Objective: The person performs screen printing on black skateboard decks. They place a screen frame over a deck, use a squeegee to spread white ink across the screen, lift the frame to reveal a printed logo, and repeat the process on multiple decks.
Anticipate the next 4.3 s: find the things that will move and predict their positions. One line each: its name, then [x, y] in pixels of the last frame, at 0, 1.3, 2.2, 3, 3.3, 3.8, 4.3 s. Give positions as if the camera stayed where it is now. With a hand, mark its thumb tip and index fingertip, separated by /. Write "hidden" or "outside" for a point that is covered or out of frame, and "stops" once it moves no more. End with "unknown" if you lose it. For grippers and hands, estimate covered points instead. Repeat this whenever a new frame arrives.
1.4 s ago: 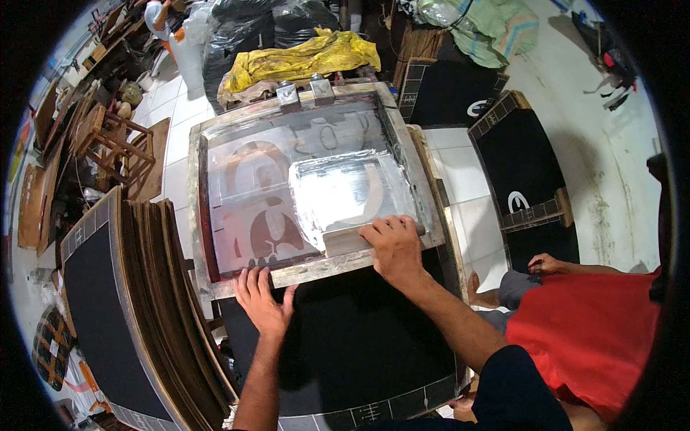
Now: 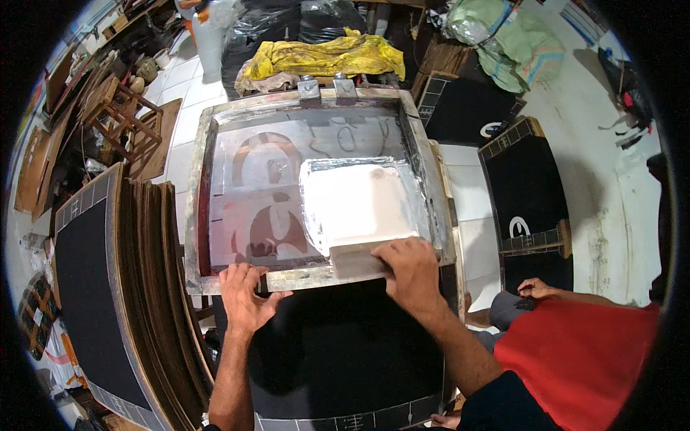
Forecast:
wooden screen printing frame: [317, 192] [260, 32] [262, 36] [267, 53] [284, 46] [270, 34] [291, 116]
squeegee: [375, 258] outside outside outside outside outside [411, 56]
board with plain black fabric: [97, 310] [97, 325] [165, 360] [307, 315] [332, 303] [333, 301] [335, 320]
left hand: [286, 294]/[264, 272] [182, 413]/[162, 399] [203, 421]/[170, 419] [235, 408]/[230, 413] [269, 407]/[248, 411] [267, 402]/[240, 399] [227, 319]/[204, 293]
right hand: [387, 264]/[379, 253] outside outside outside outside outside [371, 69]/[424, 29]

